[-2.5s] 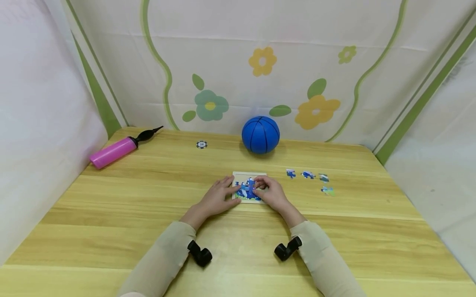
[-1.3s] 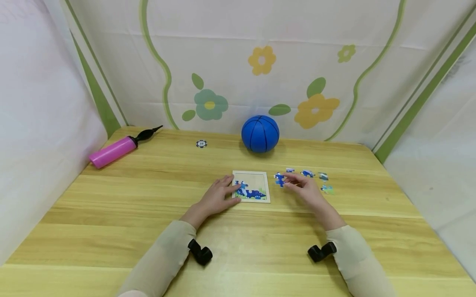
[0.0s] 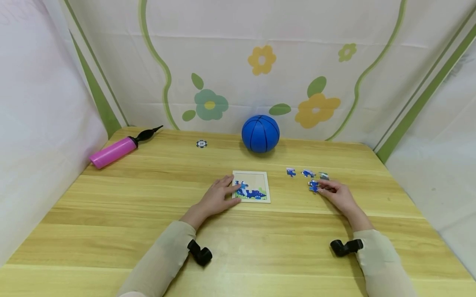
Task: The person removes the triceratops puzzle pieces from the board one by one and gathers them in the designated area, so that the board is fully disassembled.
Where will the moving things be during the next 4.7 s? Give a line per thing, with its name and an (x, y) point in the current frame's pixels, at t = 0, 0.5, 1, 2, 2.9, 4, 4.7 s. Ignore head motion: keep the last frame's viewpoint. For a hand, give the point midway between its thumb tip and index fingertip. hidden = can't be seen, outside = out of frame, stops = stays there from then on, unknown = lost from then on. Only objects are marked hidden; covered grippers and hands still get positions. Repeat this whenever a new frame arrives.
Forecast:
right hand: (320, 186) (318, 186) (319, 185) (279, 171) (245, 185) stops

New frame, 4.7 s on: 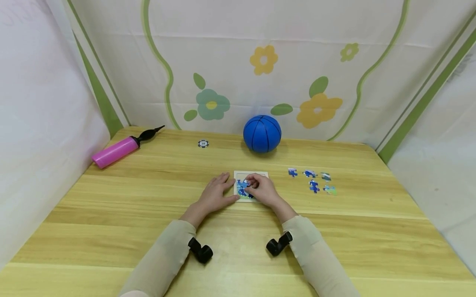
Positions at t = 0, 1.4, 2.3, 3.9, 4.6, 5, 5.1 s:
light blue puzzle piece: (243, 185) (300, 181) (297, 185) stops
right hand: (245, 186) (304, 182) (300, 186) (272, 189) (265, 198) stops

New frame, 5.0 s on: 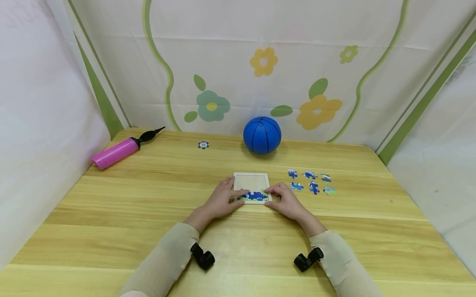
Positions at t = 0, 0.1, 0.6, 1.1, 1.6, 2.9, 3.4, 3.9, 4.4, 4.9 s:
green and blue corner puzzle piece: (263, 196) (263, 196) (263, 195) (263, 195) (266, 193) (339, 201) (336, 205) stops
right hand: (265, 199) (265, 199) (264, 199) (266, 197) (269, 194) (346, 204) (343, 206) (342, 206) (340, 196) (311, 182)

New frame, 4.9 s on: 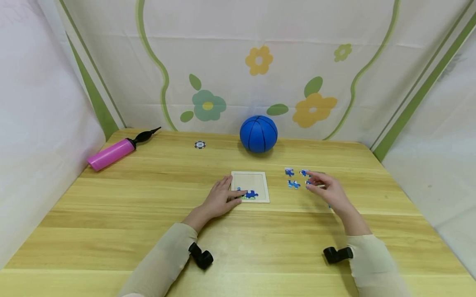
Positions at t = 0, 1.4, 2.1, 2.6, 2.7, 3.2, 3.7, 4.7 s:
dark blue edge puzzle piece: (251, 195) (251, 195) (251, 193) (251, 193) (252, 194) (251, 194) (268, 188) (320, 198)
right hand: (308, 180) (252, 197) (252, 197) (253, 196) (253, 196) (253, 195) (272, 189) (326, 199)

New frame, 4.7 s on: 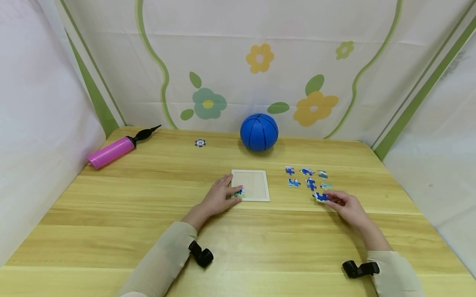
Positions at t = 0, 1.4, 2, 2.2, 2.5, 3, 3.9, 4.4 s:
right hand: (326, 199) (322, 196) (289, 177) (276, 177) (259, 181) (247, 190) (243, 195) (244, 194)

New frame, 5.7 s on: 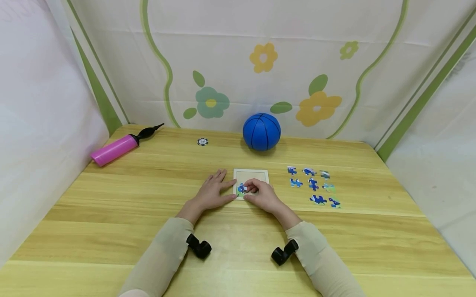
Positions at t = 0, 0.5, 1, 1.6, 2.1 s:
blue, white and green corner puzzle piece: (242, 190) (243, 189) (270, 183) (302, 191) (299, 195)
right hand: (243, 193) (245, 191) (272, 184) (305, 192) (303, 196)

